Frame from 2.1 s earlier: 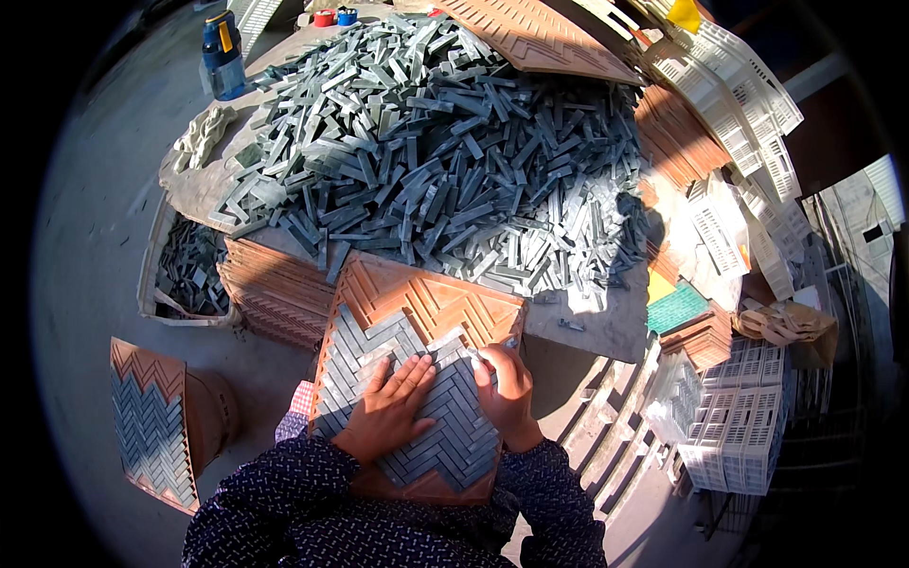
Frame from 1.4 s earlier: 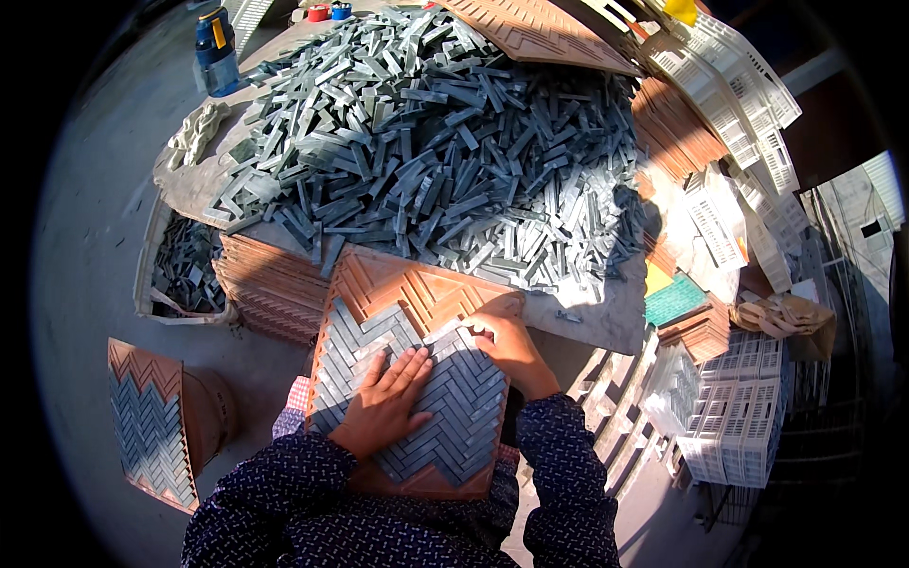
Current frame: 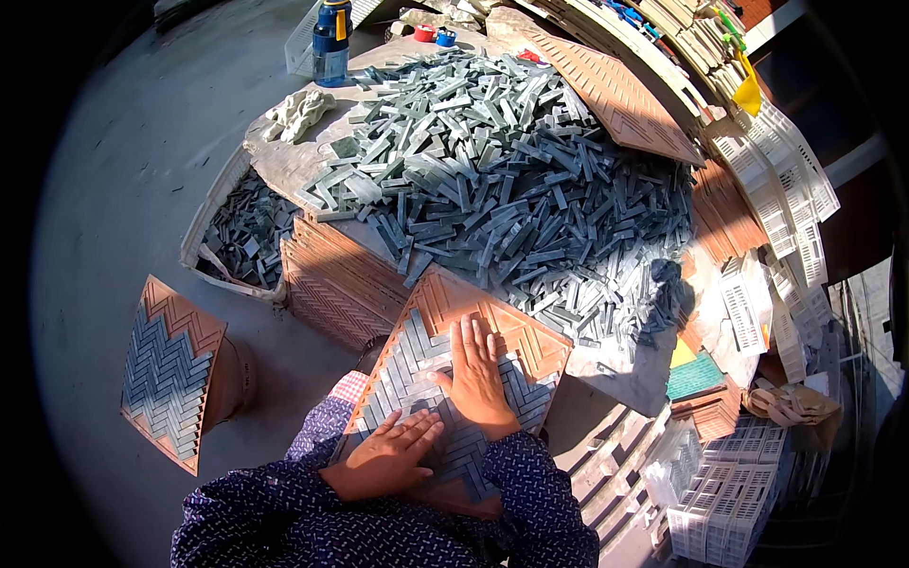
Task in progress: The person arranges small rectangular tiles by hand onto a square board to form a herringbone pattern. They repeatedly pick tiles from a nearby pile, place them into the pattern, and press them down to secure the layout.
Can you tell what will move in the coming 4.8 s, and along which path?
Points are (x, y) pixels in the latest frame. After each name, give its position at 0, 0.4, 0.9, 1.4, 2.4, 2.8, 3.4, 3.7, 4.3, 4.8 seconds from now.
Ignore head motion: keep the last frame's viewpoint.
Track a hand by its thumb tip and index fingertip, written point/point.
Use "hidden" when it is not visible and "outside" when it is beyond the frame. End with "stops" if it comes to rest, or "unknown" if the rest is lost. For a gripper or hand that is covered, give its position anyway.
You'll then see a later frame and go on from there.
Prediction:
left hand: (428, 475)/(437, 426) (427, 476)/(437, 434) (425, 475)/(430, 442) (425, 470)/(432, 439) (419, 467)/(426, 439) (419, 469)/(426, 442) (420, 473)/(427, 446) (426, 477)/(435, 450) (411, 478)/(421, 452) (410, 418)/(410, 362)
right hand: (433, 372)/(457, 322) (422, 385)/(446, 333) (469, 334)/(472, 318) (460, 341)/(469, 331) (474, 352)/(479, 341) (473, 348)/(483, 346) (476, 351)/(478, 348) (438, 344)/(436, 337) (411, 381)/(418, 341) (524, 411)/(529, 390)

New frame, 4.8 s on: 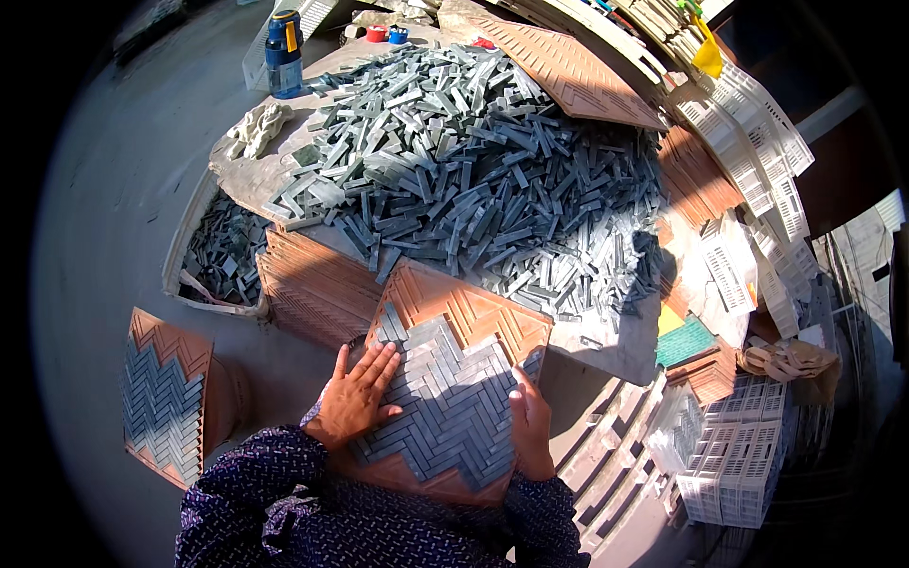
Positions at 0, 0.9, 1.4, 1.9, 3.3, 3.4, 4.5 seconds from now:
handful of small gray tiles: hidden (480, 266) (418, 306) (412, 304) (475, 325) (472, 327) (487, 322)
right hand: (514, 394)/(517, 372) (475, 263)/(481, 268) (420, 317)/(424, 308) (413, 314)/(409, 289) (480, 340)/(483, 330) (475, 340)/(478, 330) (480, 317)/(486, 314)

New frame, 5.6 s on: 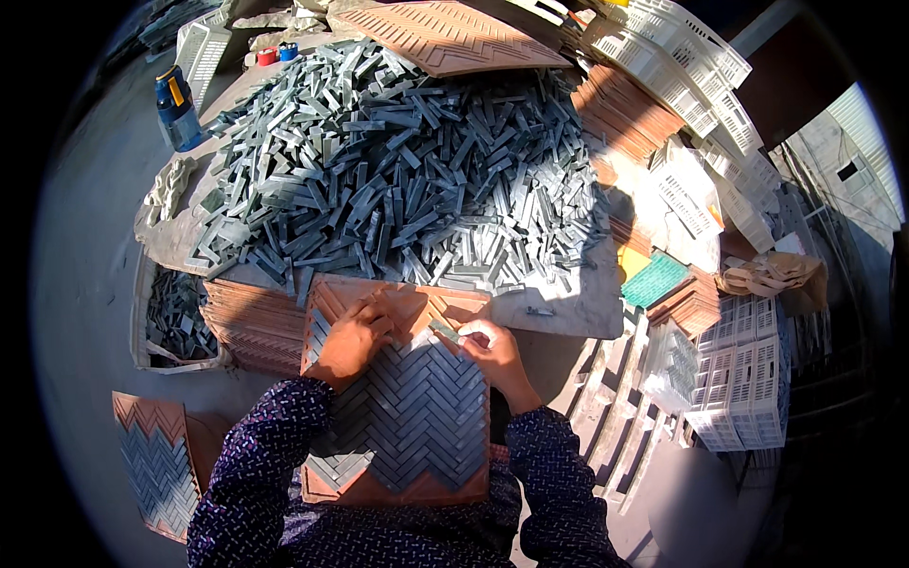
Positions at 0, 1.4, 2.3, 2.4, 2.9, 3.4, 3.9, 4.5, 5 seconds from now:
handful of small gray tiles: (446, 332) (439, 335) (444, 318) (441, 321) (442, 324) (424, 325) (395, 321) (398, 314) (388, 340)
left hand: (385, 341)/(389, 328) (394, 353)/(390, 328) (390, 359)/(383, 321) (380, 368)/(373, 332) (328, 410)/(322, 385) (338, 423)/(335, 401) (337, 422)/(334, 402) (340, 431)/(336, 414) (339, 437)/(336, 421)
right hand: (463, 339)/(461, 330) (446, 338)/(451, 332) (440, 329)/(443, 315) (437, 332)/(436, 313) (442, 331)/(438, 306) (415, 329)/(418, 324) (389, 331)/(395, 321) (392, 324)/(397, 320) (388, 343)/(389, 334)

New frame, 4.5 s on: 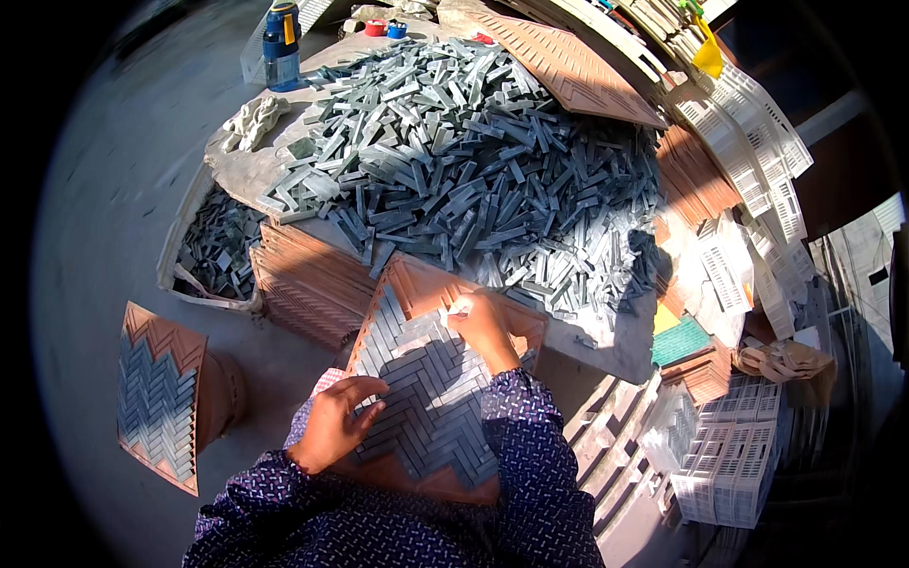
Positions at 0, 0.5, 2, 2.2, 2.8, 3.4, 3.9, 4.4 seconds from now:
handful of small gray tiles: (454, 311) (443, 332) (454, 349) (451, 349) (472, 353) hidden hidden hidden
left hand: (381, 406)/(383, 389) (377, 412)/(379, 395) (414, 339)/(430, 317) (413, 342)/(429, 319) (420, 345)/(430, 316) unknown
right hand: (446, 319)/(451, 315) (441, 335)/(445, 327) (451, 352)/(455, 349) (446, 350)/(453, 350) (467, 358)/(470, 353) (527, 410)/(527, 404) (483, 412)/(510, 379) (513, 366)/(518, 349)

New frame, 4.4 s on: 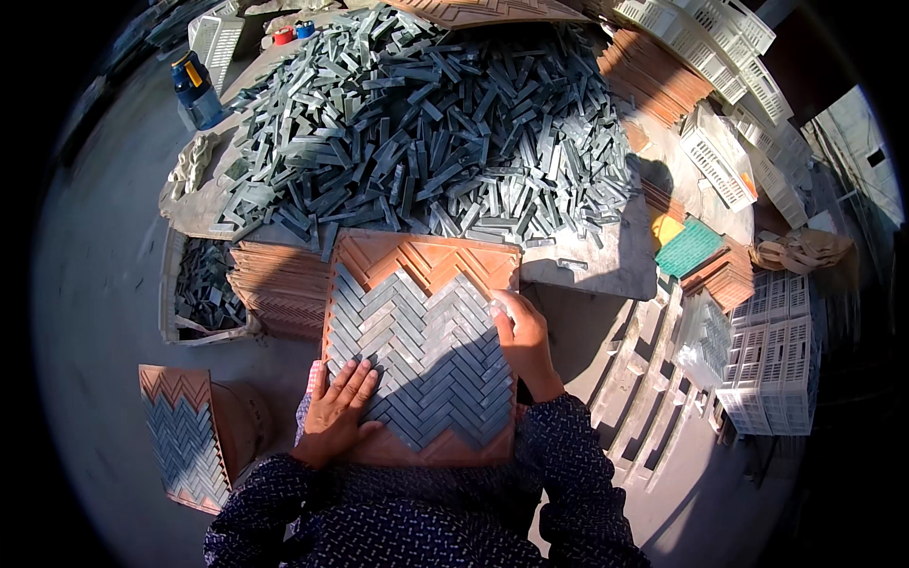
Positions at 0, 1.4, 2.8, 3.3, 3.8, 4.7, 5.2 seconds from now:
small gray rectangular tile: hidden (345, 427) (367, 449) (373, 449) (411, 463) (448, 447) (439, 443)
small gray rectangular tile: hidden (516, 412) (503, 441) (500, 440) hidden hidden hidden
left hand: (378, 426)/(374, 373) (331, 419)/(337, 417) (356, 452)/(362, 444) (364, 455)/(371, 446) (401, 461)/(407, 453) (389, 448)/(396, 446) (387, 449)/(394, 443)
right hand: (497, 310)/(498, 291) (515, 408)/(516, 389) (515, 435)/(516, 429) (495, 450)/(512, 432) (430, 478)/(431, 457) (466, 449)/(463, 438) (459, 444)/(456, 432)

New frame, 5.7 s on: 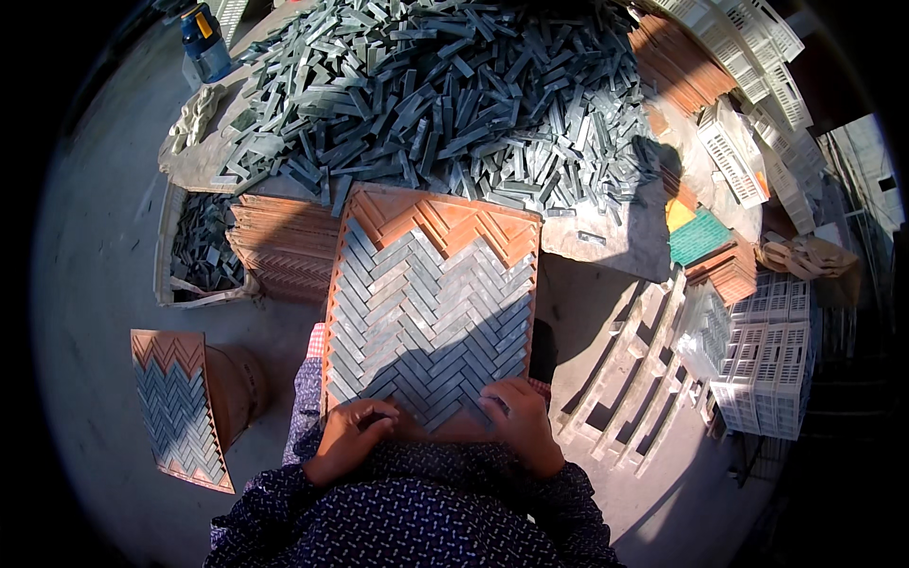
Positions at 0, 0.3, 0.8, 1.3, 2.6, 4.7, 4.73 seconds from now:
terracotta herringbone board with gray tiles: (430, 312) (430, 312) (430, 312) (430, 312) (430, 312) (334, 322) (335, 323)
small gray rectangular tile: hidden hidden (551, 201) (436, 348) hidden hidden hidden
left hand: (389, 424)/(395, 417) (393, 429)/(396, 419) (389, 425)/(394, 415) (324, 379)/(329, 371) (364, 438)/(378, 415) (234, 372)/(255, 358) (236, 372)/(256, 358)
right hand: (484, 402)/(486, 393) (506, 340)/(509, 331) (535, 195)/(550, 205) (449, 359)/(447, 347) (478, 364)/(480, 358) (488, 308)/(475, 298) (483, 306)/(475, 296)

